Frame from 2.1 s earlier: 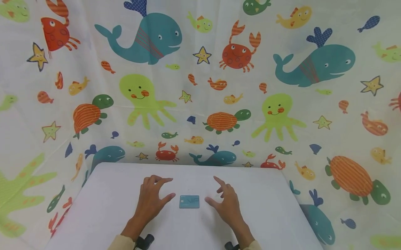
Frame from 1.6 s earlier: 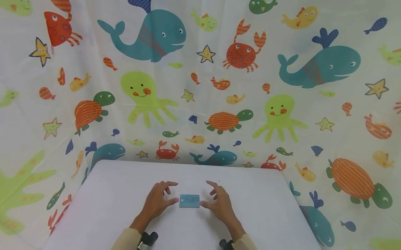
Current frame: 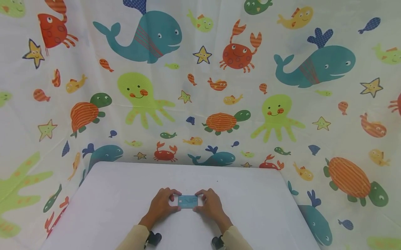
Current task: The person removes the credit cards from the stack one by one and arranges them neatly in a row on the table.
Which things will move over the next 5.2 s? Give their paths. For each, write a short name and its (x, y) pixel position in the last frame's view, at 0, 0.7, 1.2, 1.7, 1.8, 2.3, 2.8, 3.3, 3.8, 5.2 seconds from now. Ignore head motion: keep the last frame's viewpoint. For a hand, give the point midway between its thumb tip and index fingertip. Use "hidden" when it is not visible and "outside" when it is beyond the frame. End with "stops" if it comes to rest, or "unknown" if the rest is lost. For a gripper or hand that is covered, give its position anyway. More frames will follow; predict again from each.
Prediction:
teal credit card: (188, 201) (186, 201) (182, 202) (178, 203) (177, 204) (173, 205) (168, 207) (163, 210) (158, 211) (142, 216)
left hand: (177, 202) (176, 201) (171, 203) (167, 203) (165, 203) (160, 206) (155, 208) (150, 210) (146, 212) (129, 218)
right hand: (190, 202) (189, 201) (185, 203) (181, 205) (180, 205) (176, 207) (171, 208) (165, 211) (161, 212) (144, 218)

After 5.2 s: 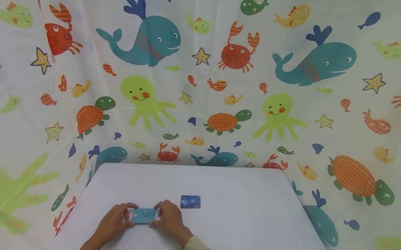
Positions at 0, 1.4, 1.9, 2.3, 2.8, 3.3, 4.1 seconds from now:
left hand: (132, 217) (132, 219) (136, 216) (143, 209) (153, 205) (165, 201) (175, 200)
right hand: (147, 217) (146, 218) (152, 215) (159, 209) (172, 204) (184, 200) (191, 201)

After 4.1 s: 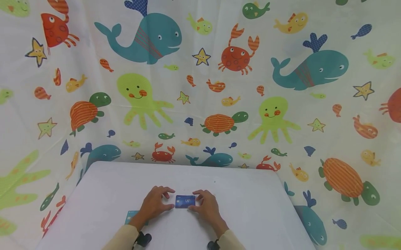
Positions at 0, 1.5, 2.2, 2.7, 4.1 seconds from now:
dark blue VIP card: (185, 201) (187, 201) (186, 202) (184, 203) (173, 211)
left hand: (171, 200) (175, 202) (174, 202) (172, 204) (160, 212)
right hand: (187, 201) (188, 202) (188, 202) (185, 204) (174, 211)

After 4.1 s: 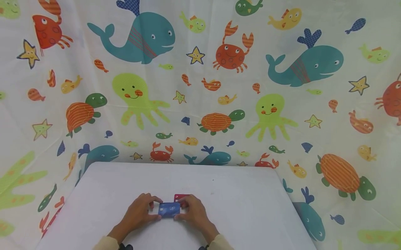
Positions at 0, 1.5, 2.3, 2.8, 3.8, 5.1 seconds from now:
dark blue VIP card: (169, 210) (160, 214) stops
left hand: (158, 211) (147, 217) (145, 217) (145, 217) (143, 217) (163, 204)
right hand: (172, 210) (162, 215) (160, 216) (159, 216) (160, 216) (177, 203)

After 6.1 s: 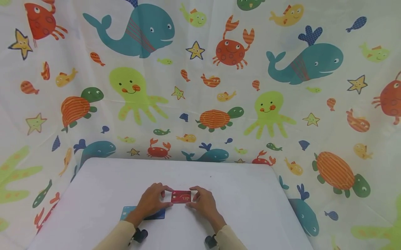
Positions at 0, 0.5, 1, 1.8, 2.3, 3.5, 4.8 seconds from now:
red VIP card: (181, 197) (181, 197) (181, 197) (181, 197) (181, 196) (181, 199) (179, 208)
left hand: (169, 199) (170, 198) (170, 198) (170, 197) (170, 197) (170, 200) (167, 209)
right hand: (184, 197) (185, 197) (185, 198) (184, 197) (184, 197) (185, 200) (183, 210)

